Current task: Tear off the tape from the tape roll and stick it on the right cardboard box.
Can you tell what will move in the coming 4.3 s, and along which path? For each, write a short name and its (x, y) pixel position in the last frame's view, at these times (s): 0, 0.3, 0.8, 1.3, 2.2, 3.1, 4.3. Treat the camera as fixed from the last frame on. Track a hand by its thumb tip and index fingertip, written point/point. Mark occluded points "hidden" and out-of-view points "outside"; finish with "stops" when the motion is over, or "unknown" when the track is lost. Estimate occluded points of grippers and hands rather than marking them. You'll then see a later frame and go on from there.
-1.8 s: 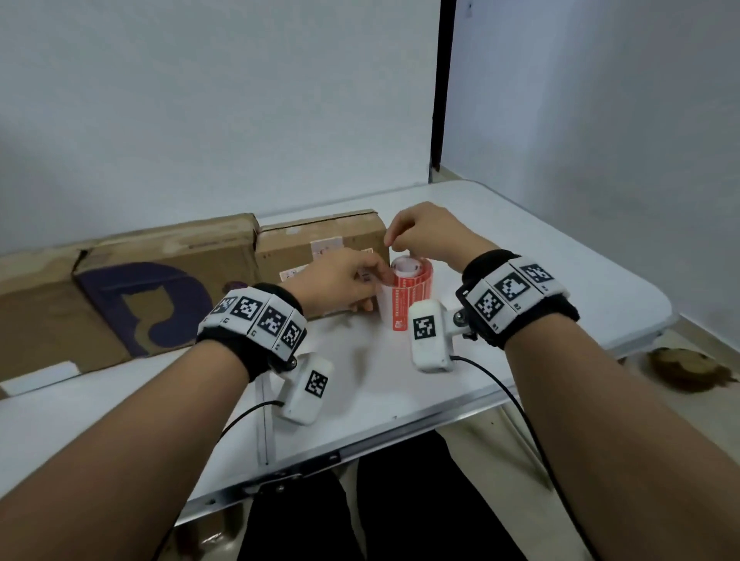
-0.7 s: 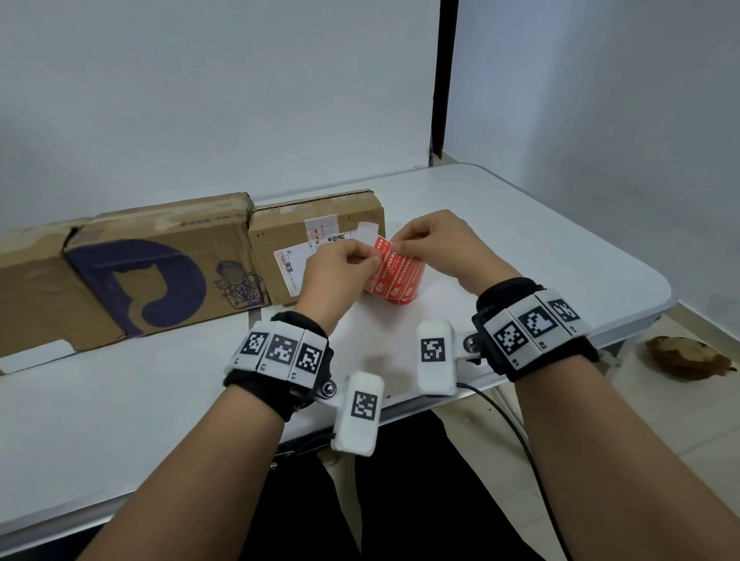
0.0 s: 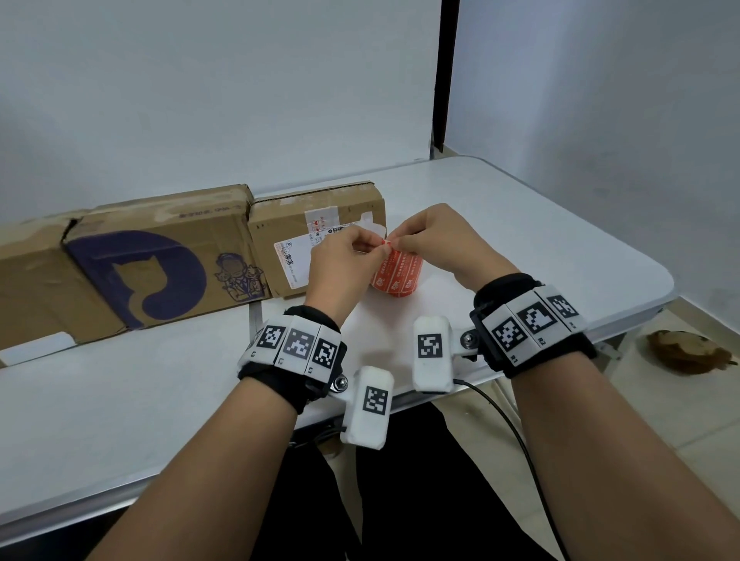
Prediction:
roll of red label tape: (397, 271) (400, 269) (400, 268) (398, 263) (376, 263) stops
red tape strip: hidden hidden hidden (369, 240) (296, 183) (304, 159) (317, 185)
left hand: (390, 244)/(386, 243) (389, 241)/(390, 243) (391, 239)/(389, 243) (367, 241)/(369, 243) (278, 170)/(277, 178) (278, 118)/(278, 129) (294, 201)/(306, 186)
right hand: (394, 242)/(386, 244) (398, 241)/(386, 244) (398, 241)/(387, 242) (409, 226)/(393, 233) (292, 171)/(301, 169) (286, 120)/(297, 129) (326, 172)/(329, 178)

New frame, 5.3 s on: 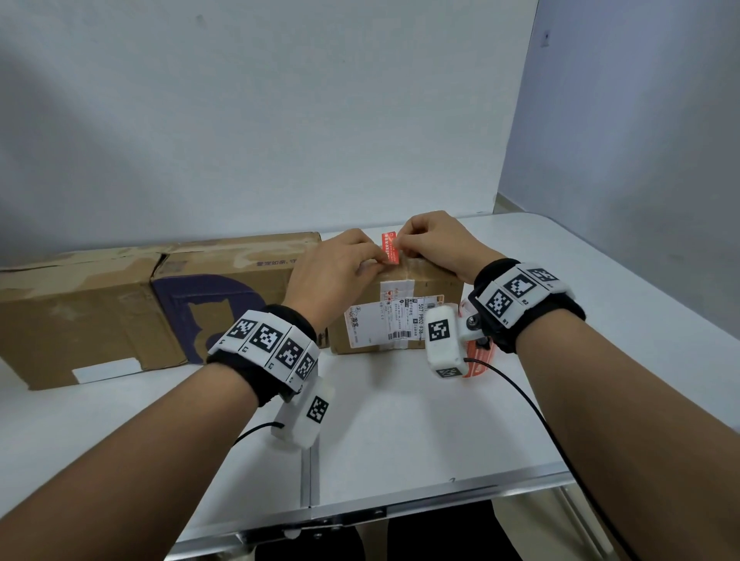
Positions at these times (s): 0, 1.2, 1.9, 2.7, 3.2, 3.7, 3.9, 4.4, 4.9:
red tape strip: (390, 248) (388, 260) (389, 270) (388, 264) (387, 265) (390, 267) (391, 268) (390, 267) (387, 257)
left hand: (386, 263)/(389, 262) (381, 268)/(388, 261) (372, 259)/(393, 251) (377, 282)/(361, 274) (374, 294)/(362, 270) (378, 297)/(373, 257) (375, 294)/(391, 246) (380, 294)/(393, 282) (366, 270)/(382, 266)
right hand: (396, 242)/(396, 247) (388, 246)/(394, 244) (400, 241)/(397, 244) (394, 240)/(396, 244) (390, 256)/(393, 243) (409, 276)/(403, 269) (413, 277)/(403, 280) (413, 282)/(397, 276) (416, 258)/(401, 245)

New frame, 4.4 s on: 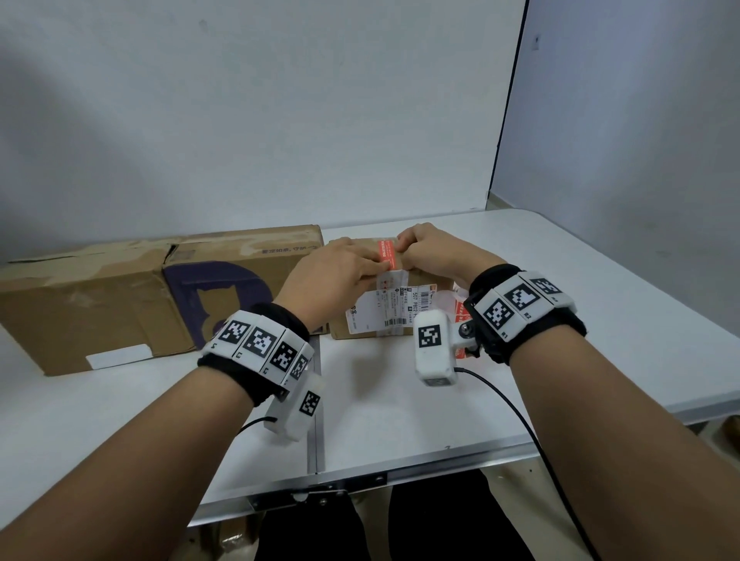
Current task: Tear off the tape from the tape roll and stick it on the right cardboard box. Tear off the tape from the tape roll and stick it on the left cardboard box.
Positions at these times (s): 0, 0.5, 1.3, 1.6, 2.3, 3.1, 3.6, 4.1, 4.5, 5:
roll of red label tape: (461, 312) (461, 312) (484, 318) (468, 313) (461, 314) (456, 315) (432, 313) (435, 315) (415, 340) (415, 340)
red tape strip: hidden hidden hidden hidden hidden hidden (386, 303) (380, 285) (332, 242) (259, 192)
left hand: (378, 279)/(390, 268) (365, 256)/(379, 253) (424, 291)/(427, 295) (405, 271)/(406, 274) (429, 282)/(429, 283) (422, 284)/(422, 288) (377, 281)/(381, 287) (364, 272)/(367, 278) (315, 234)/(317, 239) (255, 190)/(256, 194)
right hand: (409, 268)/(393, 263) (411, 246)/(397, 233) (450, 285)/(442, 291) (447, 289)/(440, 290) (443, 282)/(433, 284) (444, 279)/(430, 285) (432, 258)/(423, 277) (421, 285)/(430, 289) (378, 235)/(388, 237) (264, 193)/(271, 191)

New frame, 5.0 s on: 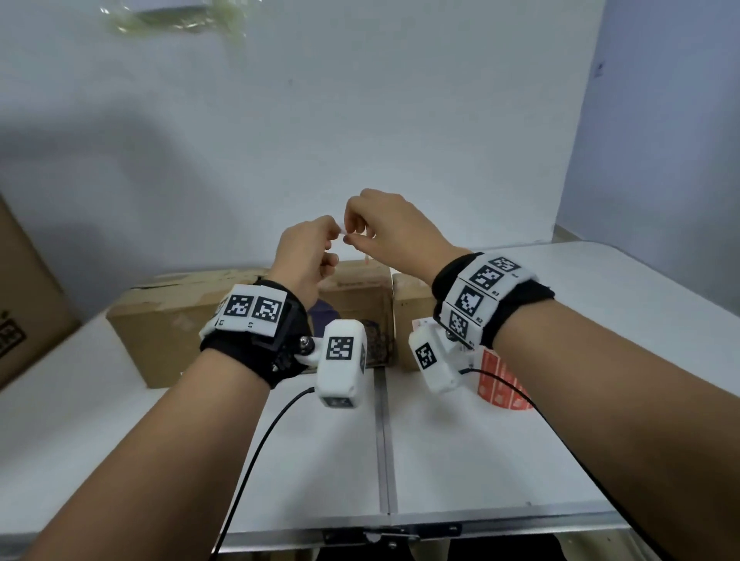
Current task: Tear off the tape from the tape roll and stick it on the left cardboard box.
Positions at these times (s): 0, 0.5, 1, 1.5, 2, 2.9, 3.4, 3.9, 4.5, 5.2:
red tape strip: (342, 232) (345, 224) (349, 233) (327, 255) (327, 259) (331, 263) (329, 268) (329, 271) (330, 279) (332, 280)
left hand: (339, 231)/(339, 234) (342, 223)/(336, 223) (311, 271)/(326, 268) (313, 275)/(321, 270) (319, 270)/(321, 261) (321, 272)/(325, 262) (320, 279)/(324, 276) (320, 279)/(323, 276) (314, 285)/(326, 284) (317, 279)/(334, 268)
right hand: (347, 233)/(353, 231) (343, 216)/(349, 222) (354, 223)/(352, 229) (331, 246)/(330, 253) (330, 255)/(343, 256) (333, 255)/(335, 257) (336, 266)/(336, 273) (330, 268)/(336, 274) (333, 268)/(345, 268) (344, 261)/(344, 266)

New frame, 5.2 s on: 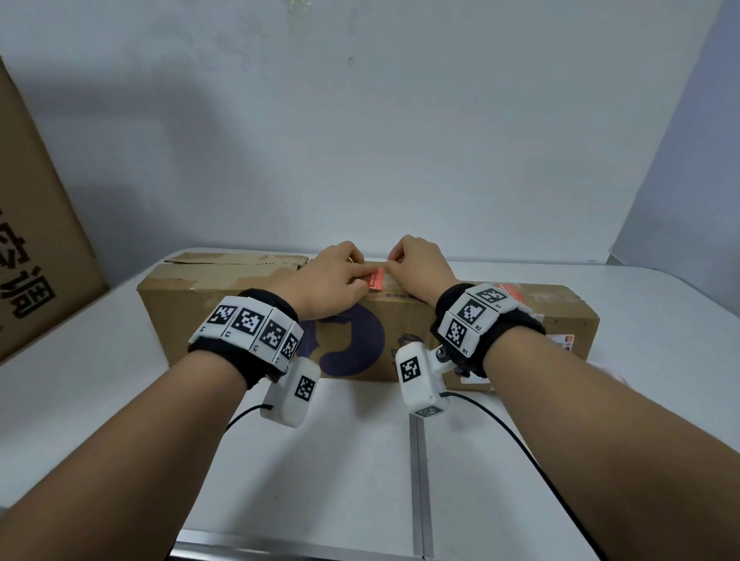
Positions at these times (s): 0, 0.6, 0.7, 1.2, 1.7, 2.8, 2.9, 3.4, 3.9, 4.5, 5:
roll of red label tape: (541, 432) (541, 432) (541, 432) (541, 432) (541, 432) (541, 432) (541, 432) (541, 432) (595, 409) (596, 401) (606, 415)
left hand: (363, 277)/(381, 266) (370, 297)/(365, 271) (369, 302)/(363, 270) (370, 303)/(367, 268) (363, 303)/(378, 288) (368, 257)/(384, 253) (408, 251)/(425, 249) (546, 368)/(572, 363) (533, 354)/(532, 354) (550, 350)/(553, 353) (563, 358)/(558, 361)
right hand: (392, 260)/(390, 265) (374, 268)/(388, 262) (372, 272)/(385, 260) (381, 284)/(388, 278) (373, 288)/(385, 288) (435, 237)/(422, 230) (484, 220)/(463, 214) (593, 307)/(564, 307) (560, 368)/(559, 371) (569, 358)/(565, 358) (570, 355)/(560, 360)

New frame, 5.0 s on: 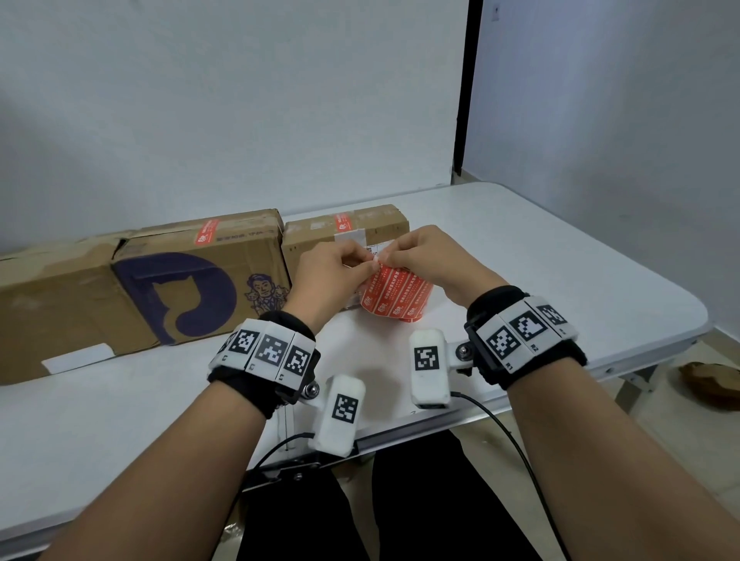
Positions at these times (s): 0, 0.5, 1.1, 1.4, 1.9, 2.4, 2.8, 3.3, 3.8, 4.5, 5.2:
roll of red label tape: (395, 291) (394, 280) (379, 306) (379, 306) (379, 306) (379, 306) (379, 306) hidden hidden hidden hidden
red tape strip: hidden (349, 260) (299, 217) (241, 185) (224, 179) (239, 155) (172, 157) (76, 177) (62, 206) (43, 235) (35, 248)
left hand: (377, 261)/(375, 264) (333, 252)/(339, 257) (273, 202)/(272, 208) (233, 180)/(229, 186) (210, 173)/(212, 178) (192, 158)/(193, 163) (148, 156)/(166, 166) (71, 176)/(83, 184) (25, 211)/(34, 205) (24, 262)/(34, 258) (29, 255)/(12, 243)
right hand: (382, 258)/(378, 263) (401, 241)/(396, 255) (327, 190)/(330, 192) (245, 194)/(255, 189) (228, 174)/(238, 174) (238, 146)/(244, 154) (177, 145)/(172, 153) (82, 162)/(80, 170) (72, 197)/(74, 205) (48, 227)/(47, 229) (49, 237)/(57, 243)

